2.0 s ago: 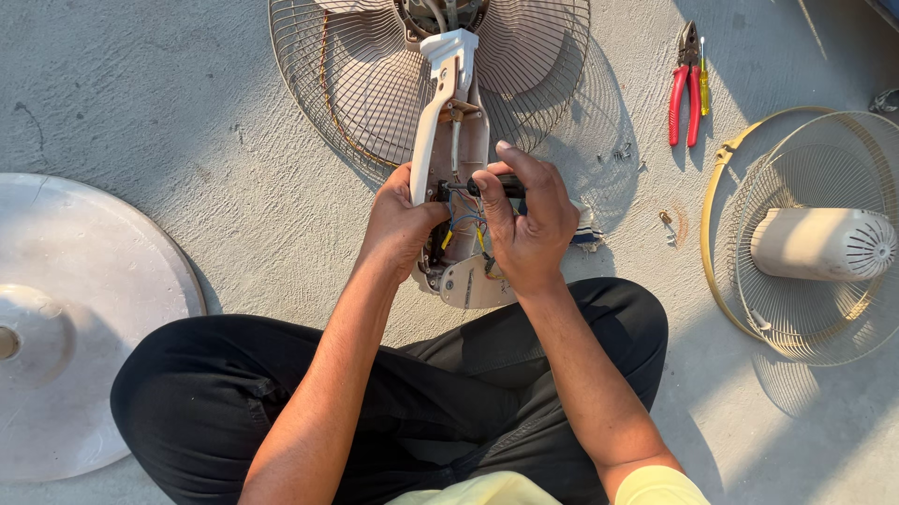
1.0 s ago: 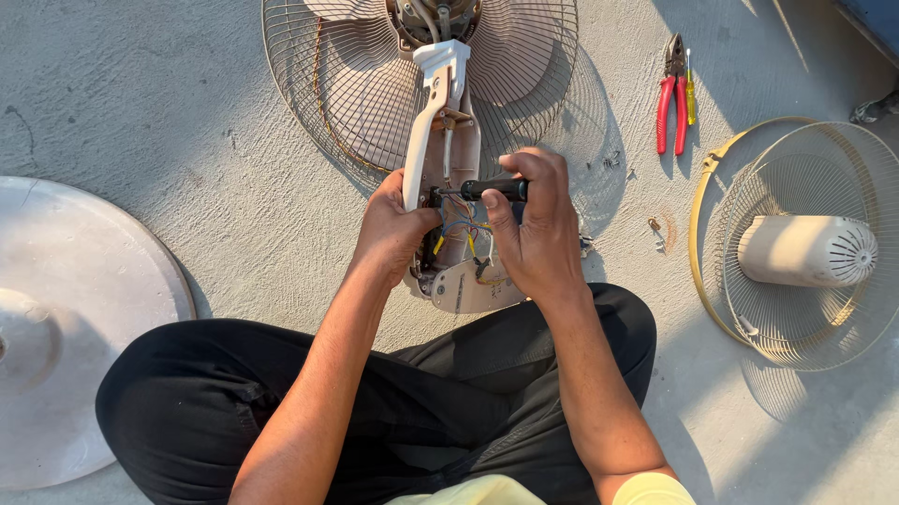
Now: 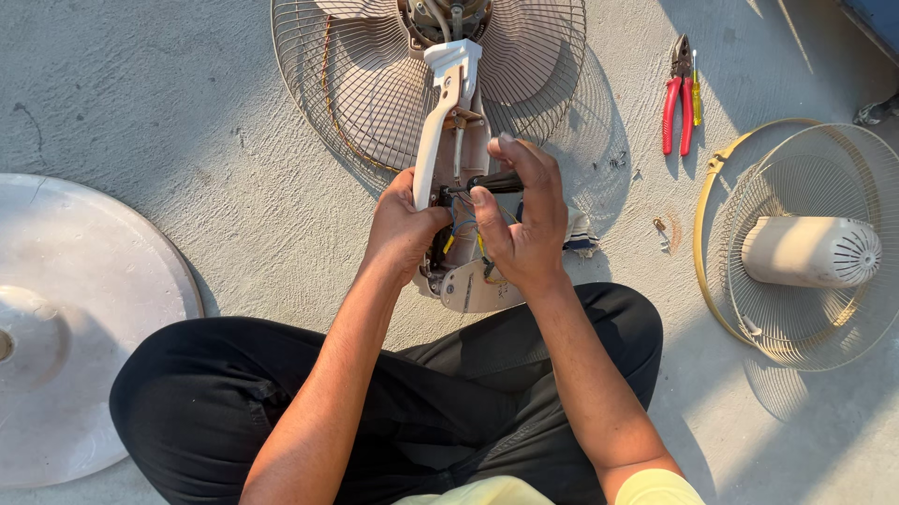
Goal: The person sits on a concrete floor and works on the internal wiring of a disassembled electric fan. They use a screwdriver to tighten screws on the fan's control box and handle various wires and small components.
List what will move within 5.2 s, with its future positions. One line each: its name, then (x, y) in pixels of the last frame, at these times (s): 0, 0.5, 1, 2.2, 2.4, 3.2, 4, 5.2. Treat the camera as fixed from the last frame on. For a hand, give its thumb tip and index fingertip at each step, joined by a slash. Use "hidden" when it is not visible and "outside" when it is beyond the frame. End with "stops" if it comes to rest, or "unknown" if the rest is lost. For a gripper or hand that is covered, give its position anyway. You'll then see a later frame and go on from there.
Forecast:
black-handled screwdriver: (489, 184) (480, 185) (493, 176) (491, 182) (481, 192) (480, 198) (472, 204) (486, 193)
right hand: (478, 186)/(501, 149) (475, 185)/(492, 151) (490, 164)/(519, 140) (473, 178)/(505, 153) (468, 195)/(492, 146) (467, 187)/(487, 157) (447, 194)/(479, 152) (475, 207)/(487, 188)

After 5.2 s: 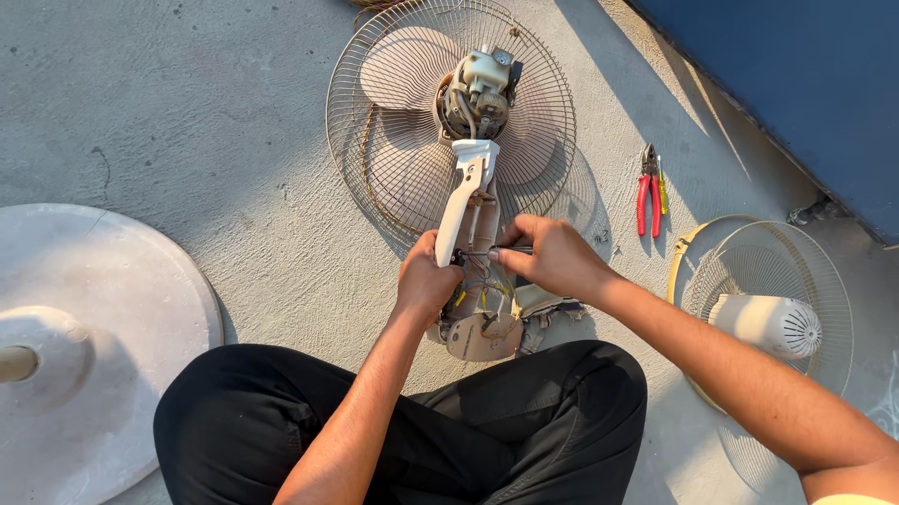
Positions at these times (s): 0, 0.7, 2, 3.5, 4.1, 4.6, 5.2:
black-handled screwdriver: (503, 251) (488, 258) (492, 263) (484, 259) (504, 262) stops
right hand: (494, 262)/(503, 248) (510, 273)/(511, 263) (503, 274)/(510, 265) (497, 278)/(499, 264) (494, 267)/(500, 256) (490, 269)/(494, 253) (494, 271)/(501, 260)

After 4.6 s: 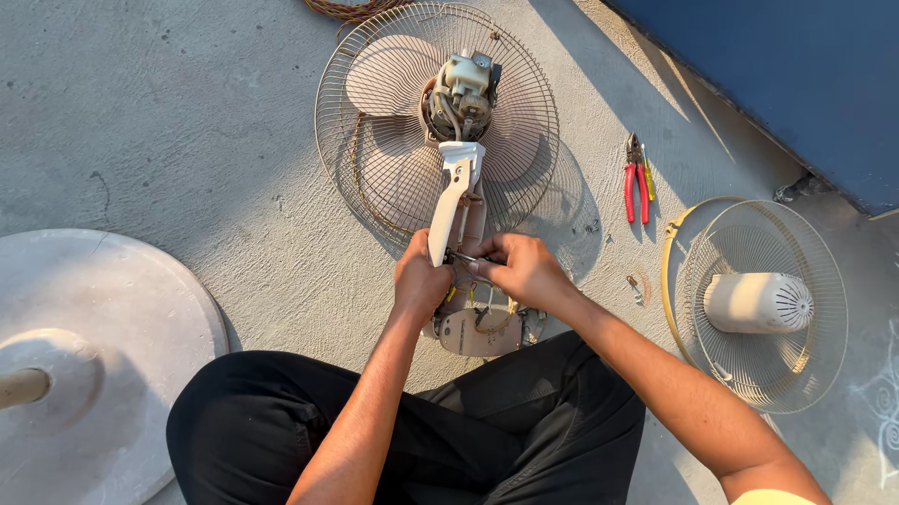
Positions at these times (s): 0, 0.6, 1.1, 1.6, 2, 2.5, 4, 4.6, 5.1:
partly disassembled electric fan with open control box: (458, 159) (455, 156) (449, 160) (443, 169) (434, 169) (443, 159) (436, 255) (457, 249) (474, 254)
black-handled screwdriver: (485, 261) (481, 256) (472, 253) (486, 248) (586, 206) (658, 225) (697, 236) (695, 416) (773, 467)
left hand: (448, 269)/(440, 233) (447, 268)/(440, 235) (451, 264)/(447, 231) (453, 263)/(445, 231) (450, 265)/(441, 237) (462, 262)/(453, 260) (504, 392)/(491, 373) (550, 377)/(544, 361) (592, 393)/(575, 371)
right hand: (474, 266)/(476, 250) (477, 267)/(484, 256) (483, 273)/(489, 258) (488, 262)/(492, 244) (595, 207)/(601, 195) (651, 211)/(657, 209) (690, 231)/(692, 224) (677, 419)/(678, 404) (755, 459)/(759, 449)

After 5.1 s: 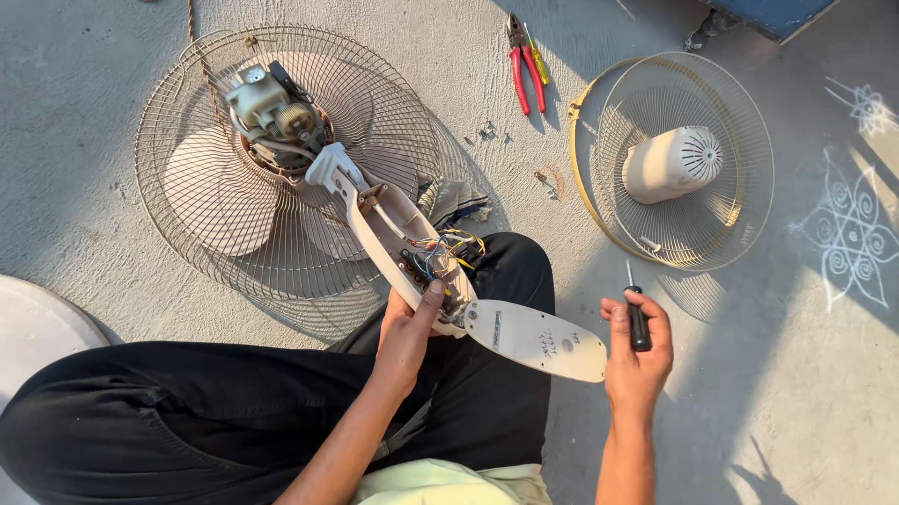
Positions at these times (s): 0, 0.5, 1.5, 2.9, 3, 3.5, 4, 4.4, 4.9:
partly disassembled electric fan with open control box: (320, 171) (331, 173) (331, 173) (331, 173) (331, 173) (331, 173) (331, 173) (338, 175) (344, 168)
black-handled screwdriver: (636, 310) (322, 336) (324, 280) (327, 266) (326, 266) (329, 268) (342, 277) (370, 290) (414, 294)
left hand: (436, 284)/(431, 266) (304, 297)/(345, 279) (214, 292)/(191, 232) (341, 248)/(336, 271) (338, 247)/(334, 270) (340, 242)/(349, 256) (336, 250)/(348, 262) (372, 253)/(380, 258) (458, 282)/(442, 274)
right hand: (618, 307)/(625, 296) (311, 368)/(307, 341) (309, 316)/(305, 293) (572, 206)/(576, 201) (564, 209)/(572, 202) (555, 206)/(561, 208) (580, 229)/(589, 234) (632, 226)/(632, 216) (591, 283)/(585, 287)

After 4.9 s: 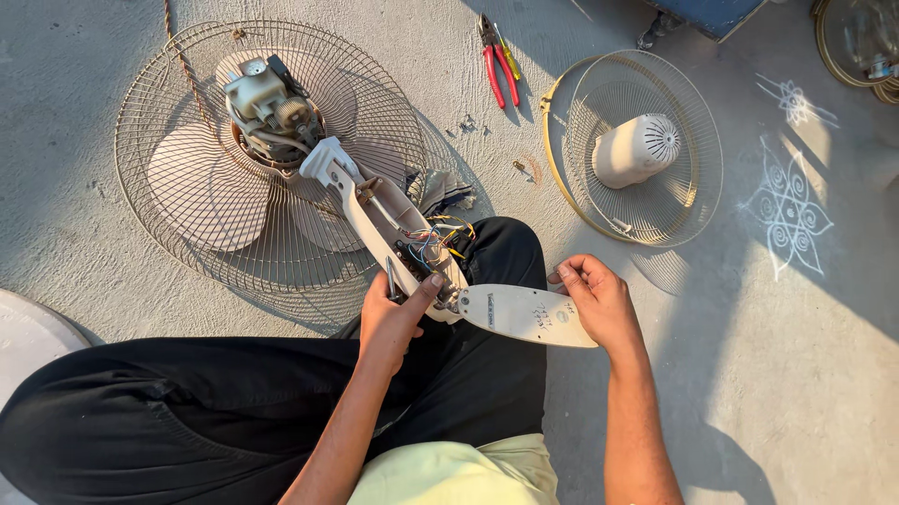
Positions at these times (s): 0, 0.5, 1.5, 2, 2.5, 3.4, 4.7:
partly disassembled electric fan with open control box: (312, 168) (314, 166) (308, 141) stops
black-handled screwdriver: (395, 292) (397, 295) (372, 277) (373, 279) (373, 280) (371, 283) (377, 279)
left hand: (438, 277)/(420, 270) (433, 281)/(417, 269) (408, 270)/(397, 268) stops
right hand: (562, 269)/(557, 273) (573, 243)/(567, 236) (533, 177)/(535, 169) (535, 176)/(534, 166) (534, 174)/(532, 165) (536, 180)/(526, 173) (527, 170)/(528, 168)

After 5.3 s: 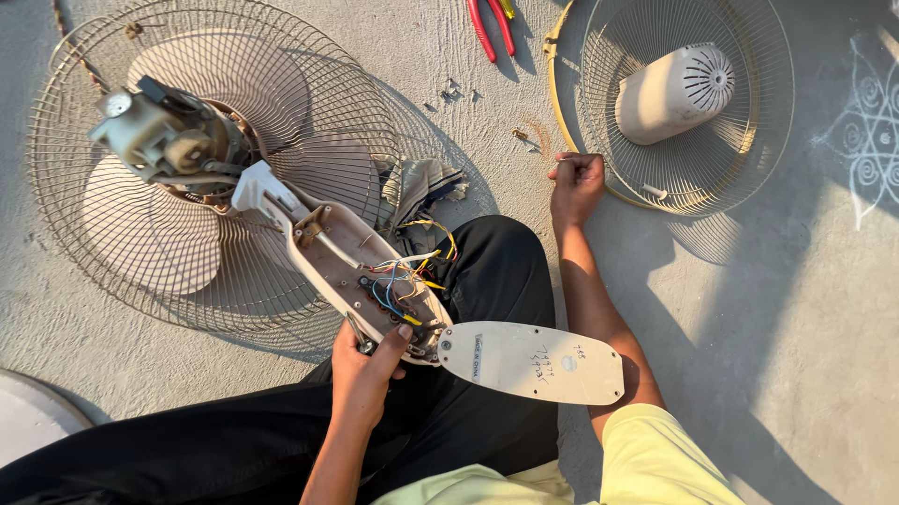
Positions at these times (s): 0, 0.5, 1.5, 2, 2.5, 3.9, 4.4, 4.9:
partly disassembled electric fan with open control box: (253, 191) (272, 243) (273, 202) (278, 201) (273, 206) (272, 216) stops
black-handled screwdriver: (364, 342) (361, 387) (368, 361) (374, 359) (372, 362) (383, 353) stops
small metal screw: (556, 159) (648, 290) (504, 331) (429, 352) (419, 363) hidden hidden hidden
left hand: (404, 329)/(395, 316) (392, 375)/(390, 351) (397, 351)/(387, 320) (400, 350)/(390, 323) (399, 353)/(388, 319) (406, 348)/(387, 309) stops
right hand: (569, 158)/(570, 160) (664, 291)/(654, 281) (431, 366)/(417, 345) (443, 356)/(434, 336) (427, 365)/(432, 351) (427, 355)/(441, 352) (422, 356)/(426, 344) (422, 356)/(433, 352)

